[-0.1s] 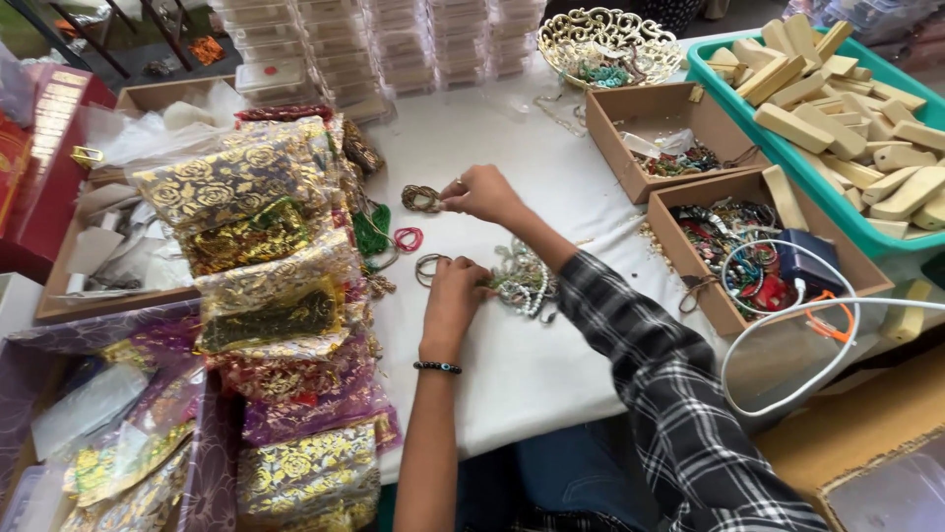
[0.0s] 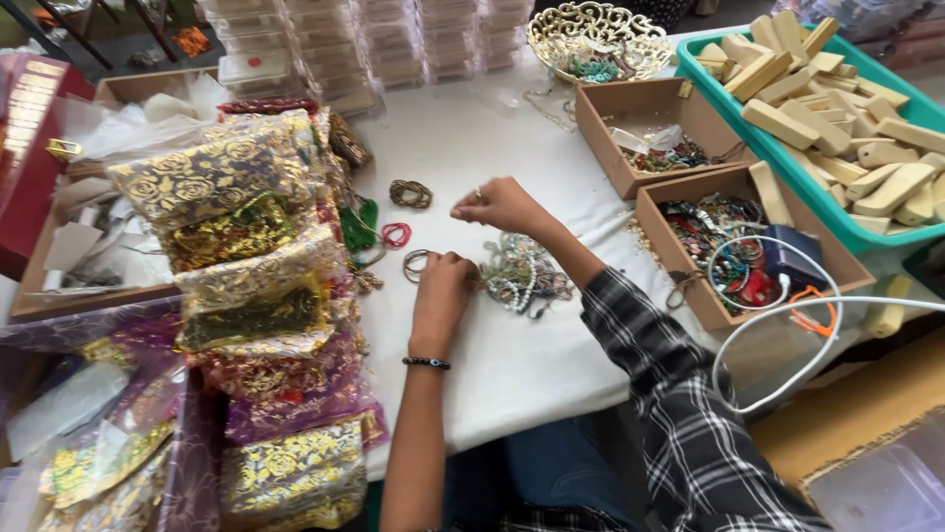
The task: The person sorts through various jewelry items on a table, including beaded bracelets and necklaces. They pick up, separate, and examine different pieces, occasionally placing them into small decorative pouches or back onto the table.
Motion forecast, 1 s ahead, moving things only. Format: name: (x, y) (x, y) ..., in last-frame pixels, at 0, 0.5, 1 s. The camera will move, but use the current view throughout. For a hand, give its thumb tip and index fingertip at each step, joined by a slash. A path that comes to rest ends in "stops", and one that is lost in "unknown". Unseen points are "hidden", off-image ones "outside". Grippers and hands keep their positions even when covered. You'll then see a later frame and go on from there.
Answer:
pale green beaded bracelet: (489, 272) (480, 240) (528, 238)
left hand: (471, 282)/(475, 275) (441, 231)/(458, 226) (491, 241)/(527, 234)
right hand: (457, 213)/(456, 207) (500, 252)/(491, 249) (541, 219)/(533, 212)

